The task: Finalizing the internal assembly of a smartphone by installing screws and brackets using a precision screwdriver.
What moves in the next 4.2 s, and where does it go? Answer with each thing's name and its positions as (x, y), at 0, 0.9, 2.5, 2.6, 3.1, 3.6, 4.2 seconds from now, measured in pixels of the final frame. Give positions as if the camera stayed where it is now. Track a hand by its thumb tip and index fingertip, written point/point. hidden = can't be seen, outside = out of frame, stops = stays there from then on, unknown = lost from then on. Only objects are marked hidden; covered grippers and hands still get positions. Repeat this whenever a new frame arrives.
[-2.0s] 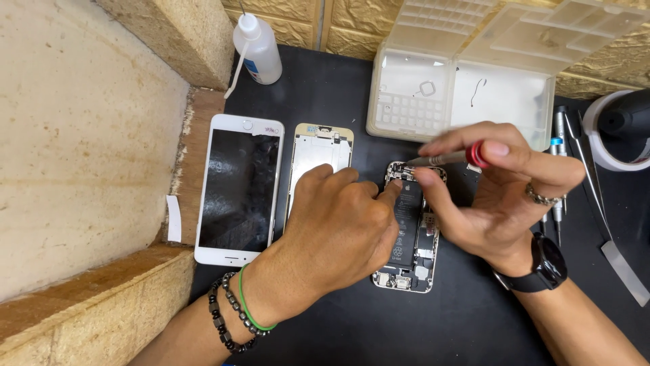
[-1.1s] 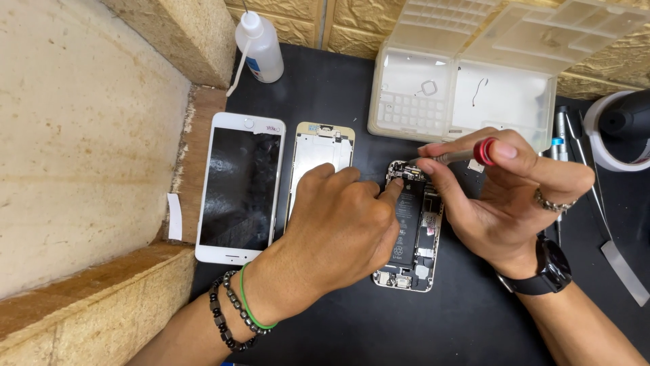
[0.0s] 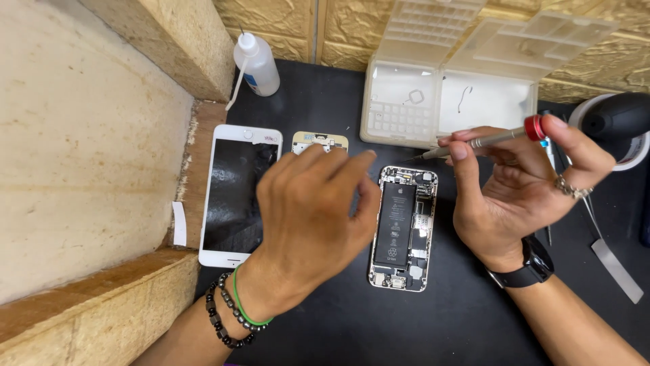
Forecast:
red-capped precision screwdriver: (481, 142) (488, 138) (490, 153) (487, 153) (486, 151) (491, 143) (495, 146)
gold-edged phone display assembly: (319, 144) (319, 144) (319, 144) (319, 144) (319, 144) (319, 144) (327, 201)
left hand: (359, 172)/(371, 162) (380, 208)/(371, 207) outside outside (307, 204)/(305, 140) (314, 225)/(331, 129) (305, 240)/(321, 122)
right hand: (458, 136)/(537, 131) (457, 138)/(546, 121) (458, 147)/(551, 141) (461, 144)/(553, 139) (462, 140)/(551, 136) (465, 137)/(555, 129) (464, 144)/(555, 129)

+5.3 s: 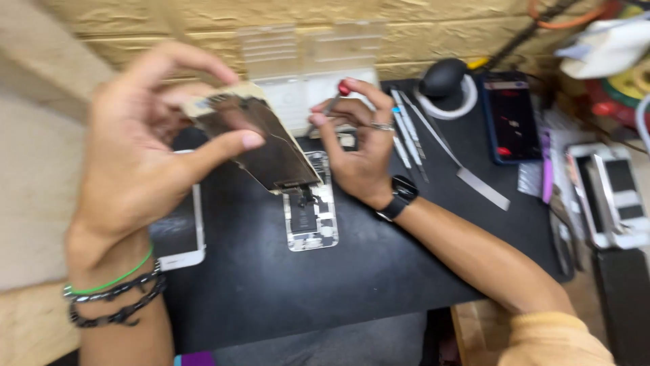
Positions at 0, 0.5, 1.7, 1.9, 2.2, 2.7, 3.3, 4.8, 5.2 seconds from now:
red-capped precision screwdriver: (327, 109) (349, 101) (371, 136) (372, 135) (387, 135) (380, 133) stops
gold-edged phone display assembly: (256, 140) (241, 125) (272, 116) (266, 118) (259, 115) (265, 122) (267, 122) (281, 122) (280, 122)
left hand: (262, 140)/(230, 87) (274, 115)/(262, 95) (304, 114)/(303, 101) (303, 121)/(301, 108) (299, 121)/(297, 111) (305, 128)/(304, 116) stops
right hand: (314, 116)/(345, 84) (345, 99)/(373, 68) (368, 140)/(378, 113) (366, 141)/(374, 113) (378, 140)/(385, 132) (371, 139)/(379, 130) (369, 136)/(376, 128) stops

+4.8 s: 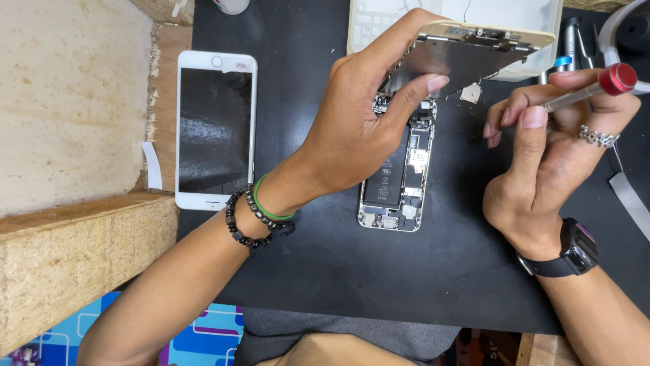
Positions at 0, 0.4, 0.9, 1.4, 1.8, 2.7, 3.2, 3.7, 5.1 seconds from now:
red-capped precision screwdriver: (559, 103) (559, 101) (559, 102) (560, 100) (561, 100) (588, 125) (476, 175) (519, 196) (455, 169)
left hand: (444, 71)/(455, 39) (442, 71)/(456, 43) (440, 71)/(450, 27) (444, 73)/(462, 45) (443, 76)/(462, 47) (435, 80)/(437, 24) (433, 76)/(433, 19) (431, 80)/(423, 15) (433, 74)/(431, 13)
right hand: (539, 106)/(558, 91) (539, 104)/(559, 90) (540, 102)/(561, 92) (540, 102)/(562, 90) (541, 101)/(561, 90) (548, 117)/(558, 110) (454, 149)/(442, 148) (507, 170)/(524, 197) (439, 127)/(425, 115)

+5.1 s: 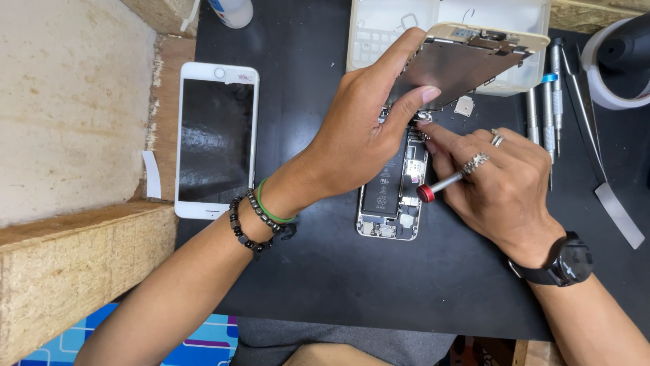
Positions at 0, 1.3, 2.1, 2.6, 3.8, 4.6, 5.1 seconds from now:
red-capped precision screwdriver: (453, 179) (446, 174) (438, 174) (434, 174) (443, 173) (445, 169) (452, 162)
left hand: (433, 88)/(431, 31) (431, 88)/(431, 29) (430, 89)/(436, 47) (431, 92)/(424, 30) (430, 91)/(421, 29) (433, 87)/(438, 44) (435, 92)/(441, 54)
right hand: (438, 138)/(425, 127) (443, 139)/(424, 130) (457, 146)/(422, 130) (461, 148)/(423, 131) (454, 155)/(428, 129) (450, 143)/(425, 127) (448, 140)/(429, 128)

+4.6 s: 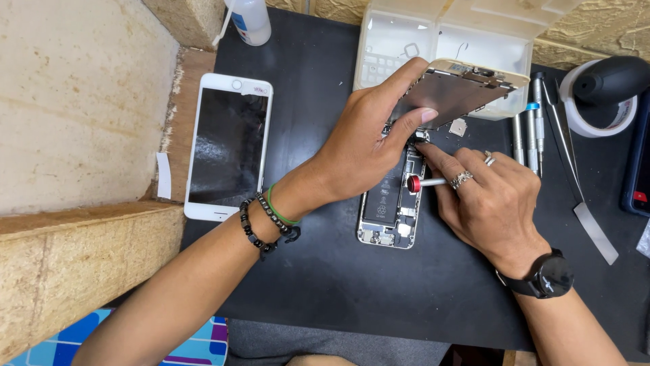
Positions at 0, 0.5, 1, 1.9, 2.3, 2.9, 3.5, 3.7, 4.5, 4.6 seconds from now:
gold-edged phone display assembly: (455, 94) (456, 97) (457, 97) (457, 101) (457, 103) (458, 99) (459, 101) (461, 101) stops
left hand: (433, 108)/(437, 71) (434, 112)/(440, 80) (434, 112)/(442, 78) (438, 114)/(446, 87) (436, 116)/(442, 87) (434, 114)/(440, 78) (435, 114)/(441, 84) (435, 115)/(443, 85) (435, 116)/(444, 93) (436, 116)/(444, 93)
right hand: (445, 159)/(422, 143) (443, 156)/(426, 144) (443, 158)/(424, 143) (441, 174)/(419, 149) (443, 174)/(420, 148) (449, 170)/(424, 147) (448, 168)/(421, 149) (443, 163)/(421, 148) (447, 167)/(422, 148) (449, 168)/(422, 149)

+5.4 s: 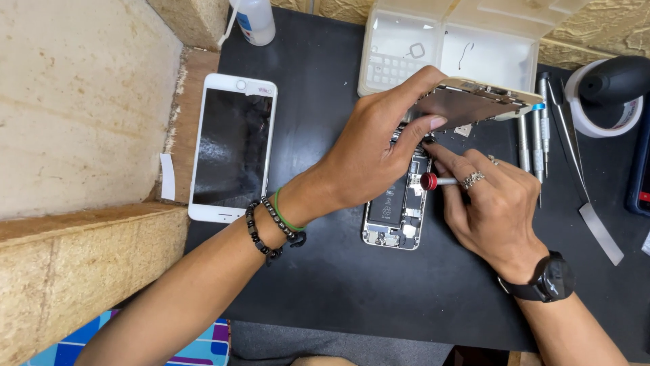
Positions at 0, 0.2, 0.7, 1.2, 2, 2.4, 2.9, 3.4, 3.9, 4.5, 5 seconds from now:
red-capped precision screwdriver: (452, 181) (461, 178) (469, 176) (470, 187) (442, 186) (432, 189) (446, 183) (435, 186) (464, 173) (439, 185) (441, 181)
left hand: (441, 116)/(452, 90) (442, 114)/(454, 91) (439, 113)/(446, 78) (439, 113)/(444, 76) (442, 116)/(453, 90) (446, 118)/(461, 103) (445, 118)/(453, 97) (442, 116)/(450, 90) (441, 116)/(452, 93) (434, 117)/(457, 99) (437, 119)/(451, 109)
right hand: (456, 162)/(431, 145) (465, 164)/(435, 143) (467, 162)/(437, 146) (441, 165)/(431, 160) (439, 163)/(427, 149) (444, 174)/(424, 151) (443, 162)/(426, 148) (442, 169)/(423, 148) (451, 157)/(432, 144) (445, 166)/(426, 149) (457, 167)/(430, 147)

